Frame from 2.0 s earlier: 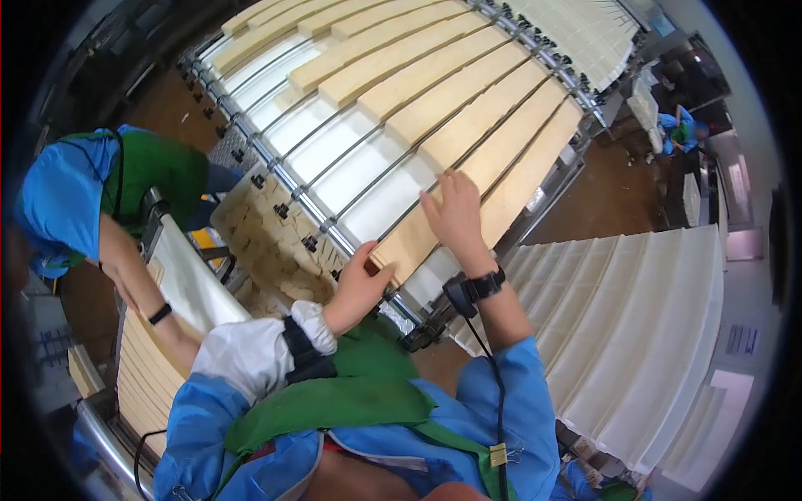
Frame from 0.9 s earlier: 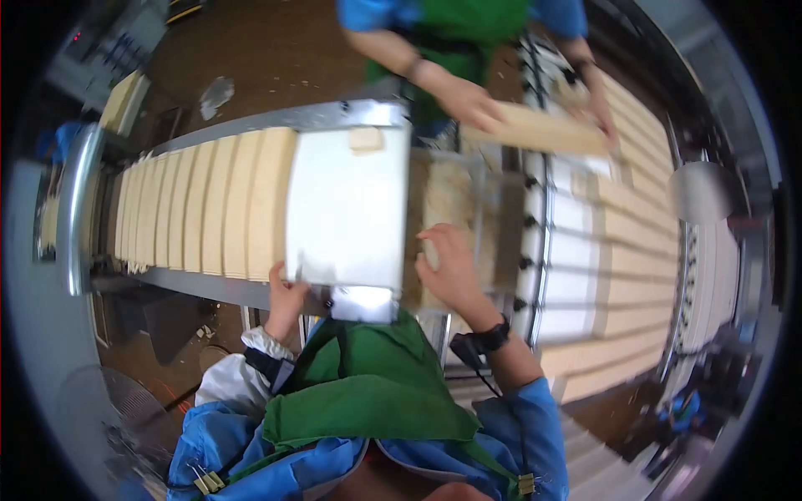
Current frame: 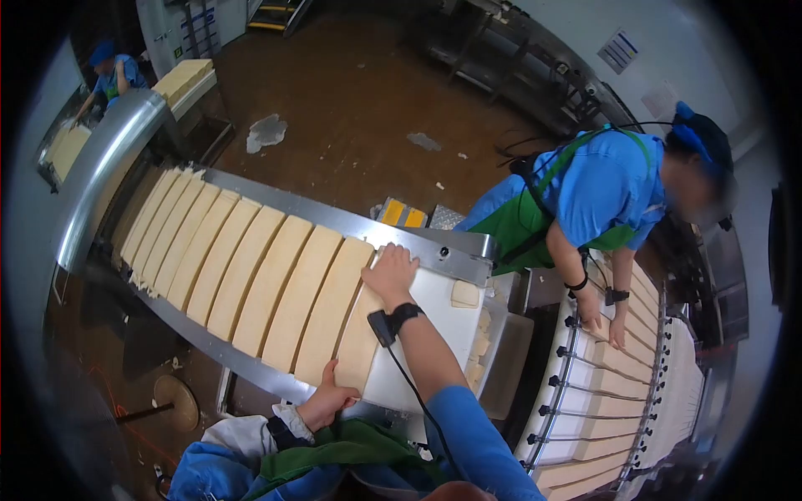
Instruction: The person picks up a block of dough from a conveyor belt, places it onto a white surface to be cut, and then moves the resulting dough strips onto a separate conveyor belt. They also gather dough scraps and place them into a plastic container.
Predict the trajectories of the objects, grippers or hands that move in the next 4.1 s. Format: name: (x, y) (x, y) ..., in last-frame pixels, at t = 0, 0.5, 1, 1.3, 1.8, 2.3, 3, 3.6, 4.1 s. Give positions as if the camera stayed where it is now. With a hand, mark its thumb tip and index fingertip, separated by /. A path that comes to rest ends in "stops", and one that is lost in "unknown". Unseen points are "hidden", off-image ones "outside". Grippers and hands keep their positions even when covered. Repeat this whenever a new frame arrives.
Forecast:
long dough block: (362, 331) (424, 362) (544, 404) (573, 400) (585, 402) (591, 407) (600, 407) stops
long dough block: (301, 297) (301, 297) (301, 297) (301, 297) (301, 297) (301, 297) (301, 297) (301, 297) (352, 323)
left hand: (359, 394)/(335, 362) (379, 399)/(374, 353) (507, 416)/(521, 389) (566, 418)/(580, 387) (570, 400)/(571, 378) (559, 398)/(571, 378) (532, 428)/(540, 410) (418, 417)/(400, 391) (347, 402)/(320, 368)
right hand: (369, 269)/(389, 253) (453, 376)/(482, 326) (569, 414)/(585, 395) (583, 412)/(599, 390) (582, 405)/(586, 407) (575, 406)/(595, 395) (579, 425)/(606, 422) (551, 397)/(571, 382) (361, 284)/(373, 256)

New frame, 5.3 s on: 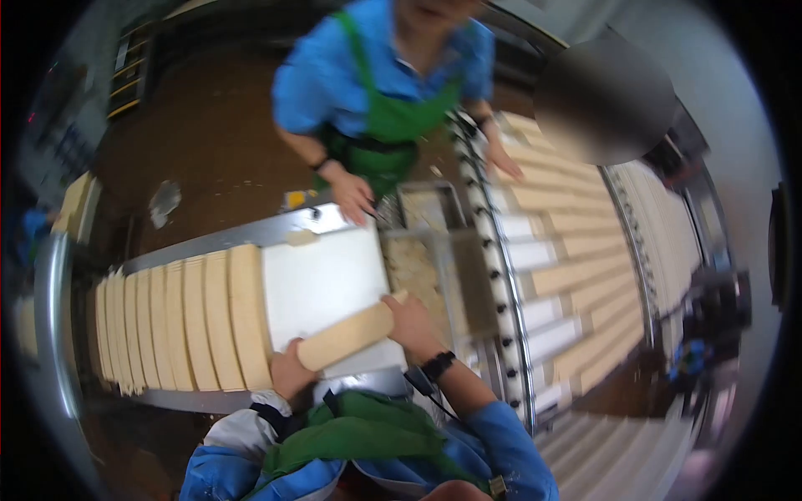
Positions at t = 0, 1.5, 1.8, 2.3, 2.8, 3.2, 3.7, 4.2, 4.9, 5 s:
long dough block: (347, 336) (590, 334) (601, 329) (589, 330) (577, 337) (580, 339) (582, 338) (574, 330) stops
long dough block: (221, 319) (221, 319) (221, 319) (221, 319) (221, 319) (221, 319) (221, 319) (221, 319) (270, 329) (273, 324)
left hand: (318, 372)/(301, 341) (539, 354)/(538, 330) (527, 343)/(533, 315) (429, 358)/(418, 343) (405, 363)/(400, 348) (409, 373)/(405, 358) (414, 379)/(405, 364) (316, 392)/(299, 376) (287, 387)/(269, 362) (291, 383)/(274, 359)
right hand: (386, 321)/(383, 299) (548, 349)/(549, 336) (548, 349)/(547, 342) (530, 348)/(538, 328) (507, 356)/(529, 335) (514, 357)/(540, 338) (515, 353)/(541, 336) (364, 337)/(359, 313) (250, 274)/(254, 247) (250, 271)/(256, 244)

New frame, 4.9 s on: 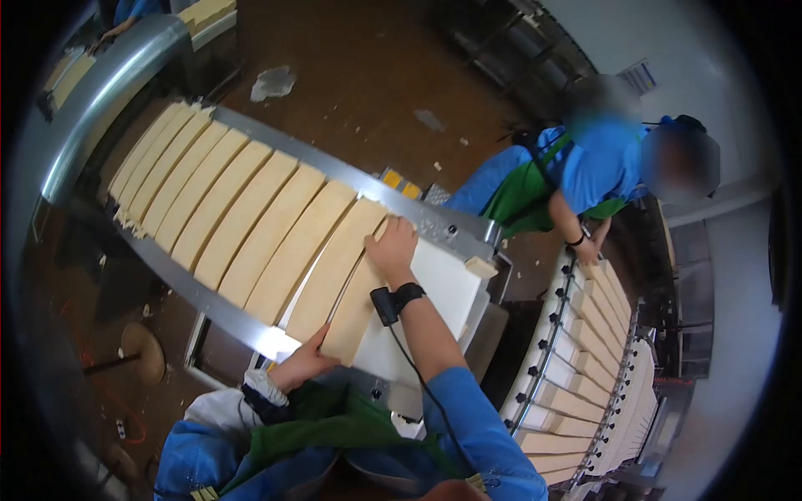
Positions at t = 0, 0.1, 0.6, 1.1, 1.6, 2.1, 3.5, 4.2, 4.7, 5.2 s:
long dough block: (356, 298) (361, 295) (429, 333) (501, 382) (559, 369) (571, 373) (577, 383) stops
long dough block: (298, 253) (298, 253) (298, 253) (298, 253) (298, 253) (298, 253) (298, 253) (298, 253) (355, 288) (364, 294)
left hand: (339, 363)/(327, 324) (343, 361)/(331, 324) (372, 368)/(373, 321) (450, 381)/(461, 353) (558, 380)/(570, 354) (562, 368)/(564, 349) (506, 391)/(514, 378) (387, 378)/(376, 351) (339, 361)/(317, 323) (350, 358)/(336, 323)
right hand: (372, 236)/(392, 215) (375, 234)/(397, 215) (452, 325)/(469, 298) (520, 393)/(533, 376) (574, 372)/(577, 368) (566, 375)/(566, 378) (550, 393)/(570, 395) (488, 390)/(508, 371) (374, 242)/(396, 221) (383, 239)/(408, 225)

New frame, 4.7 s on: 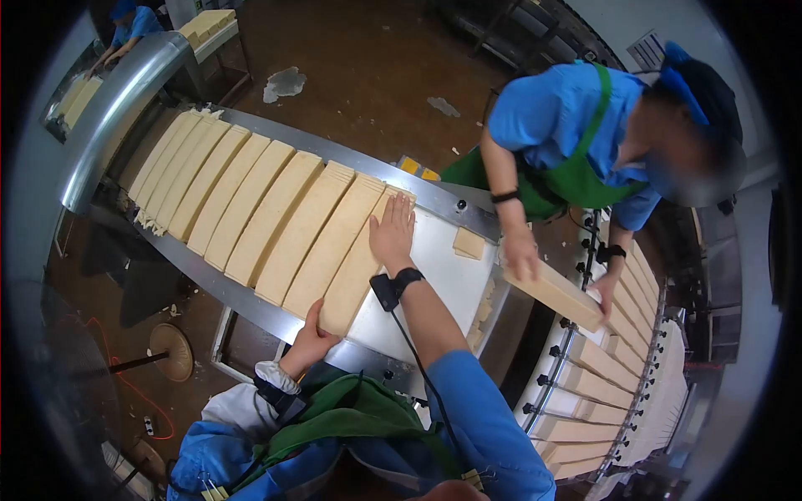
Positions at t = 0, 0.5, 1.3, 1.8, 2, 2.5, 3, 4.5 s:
long dough block: (360, 266) (367, 269) (498, 364) (569, 409) (567, 409) (572, 411) (589, 417) (580, 408)
long dough block: (303, 233) (303, 233) (303, 233) (303, 233) (303, 233) (303, 233) (303, 233) (349, 265)
left hand: (340, 338)/(319, 300) (350, 334)/(337, 299) (435, 362)/(448, 332) (556, 417)/(569, 390) (560, 406)/(564, 386) (555, 401)/(563, 386) (556, 402)/(568, 388) (329, 334)/(311, 298)
right hand: (372, 216)/(394, 195) (381, 213)/(406, 197) (522, 375)/(532, 357) (581, 402)/(582, 397) (590, 395)/(580, 406) (596, 403)/(600, 417) (561, 408)/(577, 397) (354, 223)/(368, 198)

